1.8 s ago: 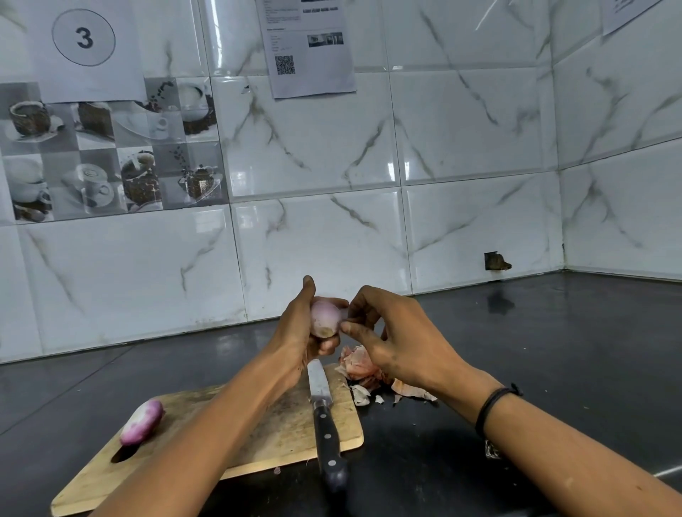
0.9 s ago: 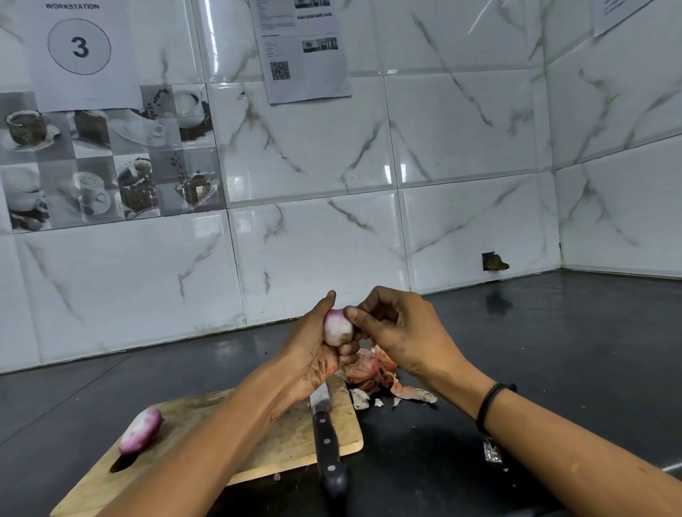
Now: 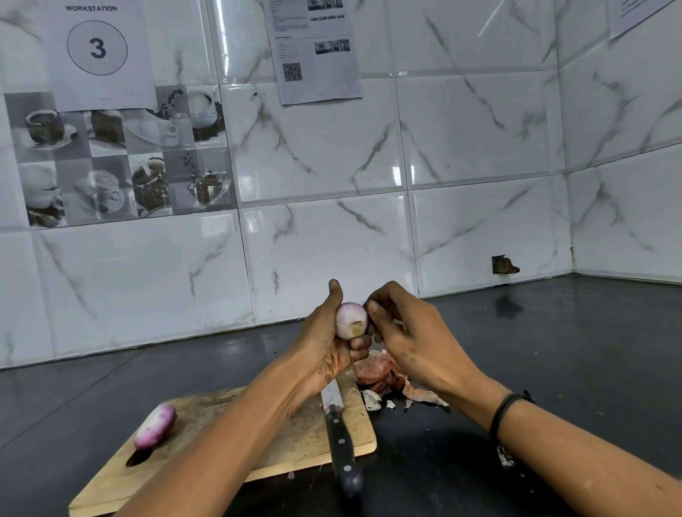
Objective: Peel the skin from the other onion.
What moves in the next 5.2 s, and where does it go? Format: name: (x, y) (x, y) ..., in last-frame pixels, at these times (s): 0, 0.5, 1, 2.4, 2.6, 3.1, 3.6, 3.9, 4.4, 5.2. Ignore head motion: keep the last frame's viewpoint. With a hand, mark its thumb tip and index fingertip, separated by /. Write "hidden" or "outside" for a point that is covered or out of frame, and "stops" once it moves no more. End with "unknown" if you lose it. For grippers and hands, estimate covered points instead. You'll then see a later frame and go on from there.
round red onion: (352, 321) (378, 338) (382, 340) (368, 331) (357, 323) (341, 317) (336, 315) (339, 322) (338, 324) (337, 330)
left hand: (339, 279)/(371, 319) (373, 285)/(396, 328) (386, 289)/(375, 315) (354, 285)/(391, 327) (348, 283)/(378, 324) (332, 276)/(359, 321) (312, 278)/(355, 310) (324, 272)/(357, 311) (324, 263)/(358, 307) (319, 268)/(350, 305)
right hand: (371, 303)/(370, 314) (374, 284)/(393, 322) (392, 282)/(399, 328) (388, 275)/(387, 319) (372, 286)/(374, 302) (360, 314)/(352, 299) (337, 329)/(348, 301) (336, 338)/(342, 302) (341, 325)/(347, 303) (345, 328)/(342, 317)

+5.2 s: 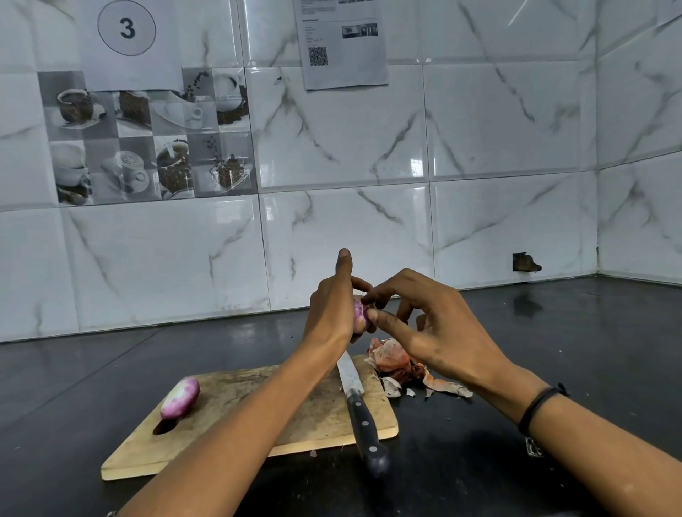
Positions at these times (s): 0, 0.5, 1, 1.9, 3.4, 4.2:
round red onion: (359, 316) (387, 287) (381, 292) (375, 292) (383, 288) (373, 283)
left hand: (343, 253)/(372, 292) (396, 280)/(390, 281) (382, 268)/(393, 297) (378, 265)/(385, 299) (377, 286)/(393, 280) (365, 281)/(383, 277)
right hand: (369, 314)/(366, 303) (405, 278)/(404, 281) (392, 284)/(390, 285) (392, 290)/(390, 272) (410, 280)/(399, 283) (397, 280)/(389, 276)

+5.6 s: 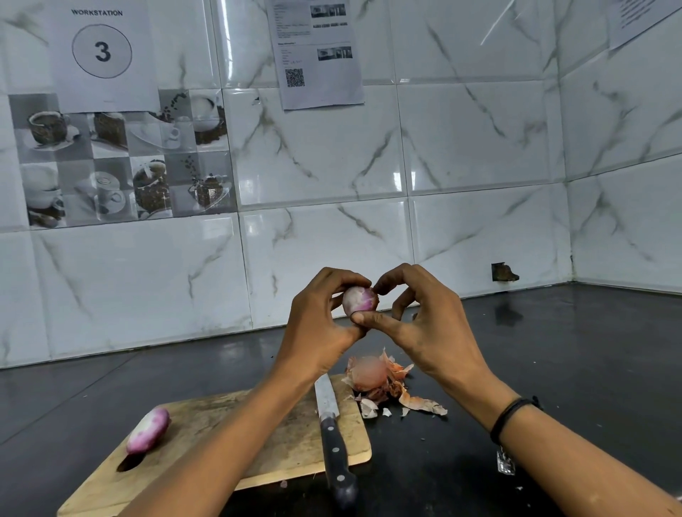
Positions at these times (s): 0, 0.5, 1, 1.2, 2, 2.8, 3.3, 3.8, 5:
round red onion: (359, 302) (355, 319) (360, 327) (359, 319) (359, 327) (358, 325) (371, 318) (376, 314) (358, 311)
left hand: (371, 321)/(367, 284) (368, 341)/(367, 298) (369, 354)/(374, 310) (370, 348)/(369, 303) (364, 352)/(373, 312) (373, 351)/(368, 308) (389, 336)/(384, 302) (389, 326)/(385, 299) (362, 317)/(363, 294)
right hand: (357, 315)/(375, 292) (371, 319)/(372, 314) (364, 337)/(376, 330) (363, 330)/(379, 319) (364, 337)/(375, 330) (374, 322)/(374, 316) (388, 303)/(388, 314) (390, 296)/(388, 306) (390, 304)/(387, 301)

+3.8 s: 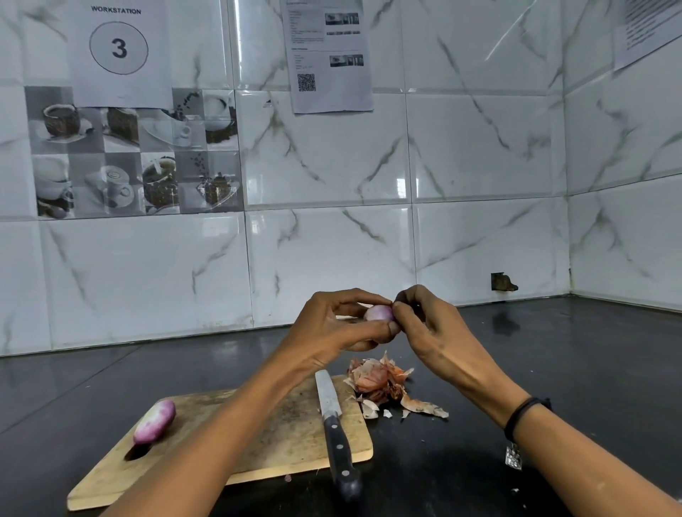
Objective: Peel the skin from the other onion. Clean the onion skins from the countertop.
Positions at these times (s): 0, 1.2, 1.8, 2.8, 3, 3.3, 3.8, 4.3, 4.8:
round red onion: (380, 318) (363, 314) (360, 321) (365, 320) (361, 326) (362, 329) (339, 350) (241, 372) (198, 389)
left hand: (393, 330)/(390, 303) (367, 320)/(368, 297) (364, 309)/(369, 306) (365, 305)/(378, 322) (358, 318)/(371, 322) (361, 317)/(374, 325) (344, 327)/(334, 326) (164, 385)/(167, 376) (165, 440)/(170, 399)
right hand: (395, 300)/(392, 310) (394, 308)/(391, 305) (372, 319)/(368, 308) (387, 301)/(388, 307) (381, 318)/(381, 319) (394, 320)/(378, 319) (326, 370)/(334, 338) (227, 400)/(234, 354) (168, 407)/(187, 375)

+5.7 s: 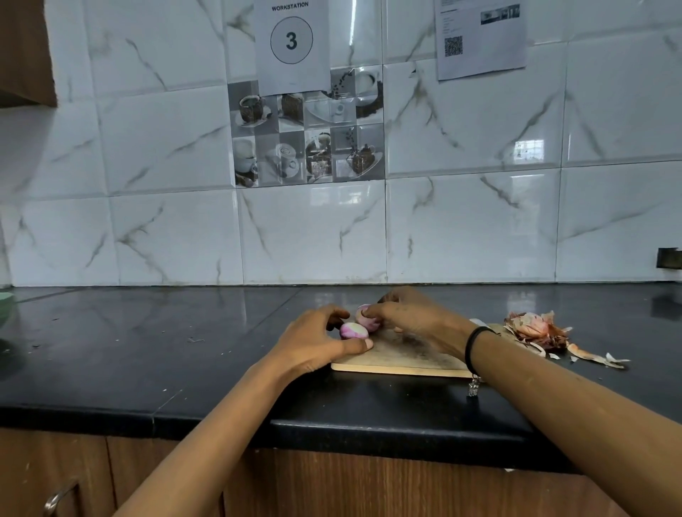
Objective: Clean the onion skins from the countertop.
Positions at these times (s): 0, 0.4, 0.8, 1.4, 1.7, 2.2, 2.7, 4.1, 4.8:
round red onion: (368, 318) (358, 317) (358, 317) (358, 317) (358, 317) (334, 316) stops
oblong peeled red onion: (354, 332) (354, 332) (354, 332) (354, 332) (354, 332) (331, 329) stops
black-handled knife: (514, 356) (514, 356) (514, 356) (498, 351) (495, 350) (456, 344) (431, 352) stops
wooden cutting board: (413, 354) (413, 354) (413, 354) (432, 351) (430, 351) (401, 348) (404, 347) (414, 351) (414, 351)
left hand: (371, 341)/(351, 313) (378, 343)/(352, 309) (376, 341)/(356, 310) (377, 342)/(357, 309) (375, 339)/(354, 307) (361, 329)/(337, 308) (362, 330)/(335, 309) (354, 317)/(336, 298) (396, 311)/(389, 299)
right hand: (360, 310)/(377, 319) (389, 306)/(413, 325) (455, 297)/(465, 317) (466, 335)/(518, 335) (464, 334)/(516, 339) (440, 336)/(474, 339) (433, 305)/(435, 314) (484, 355)/(464, 332) (521, 344)/(501, 330)

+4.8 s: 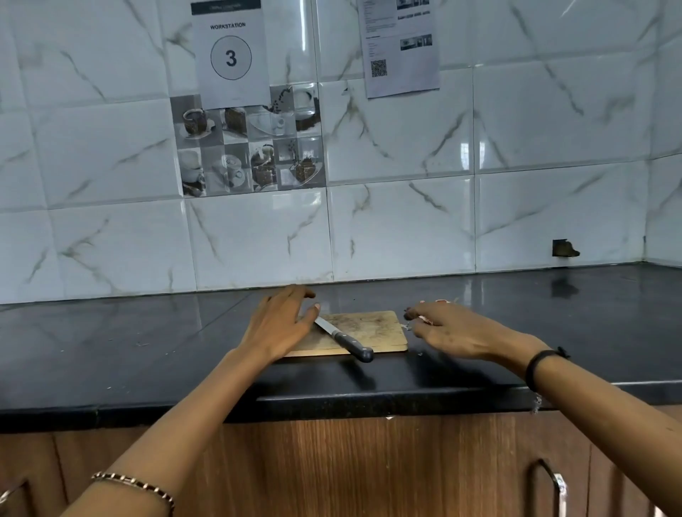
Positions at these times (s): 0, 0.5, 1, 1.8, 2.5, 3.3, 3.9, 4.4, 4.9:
pile of onion skins: (437, 315) (437, 315) (437, 315) (438, 317) (430, 311) (455, 320) outside outside outside
left hand: (317, 304)/(315, 295) (342, 317)/(340, 331) (341, 317)/(342, 329) (443, 274)/(433, 297) (430, 264)/(409, 277) (431, 307)/(445, 306) (642, 345)/(652, 343) outside outside
right hand: (412, 324)/(403, 314) (365, 312)/(368, 313) (368, 314)/(376, 308) (434, 297)/(459, 296) (410, 318)/(429, 306) (448, 309)/(462, 319) (648, 325)/(676, 345) outside outside

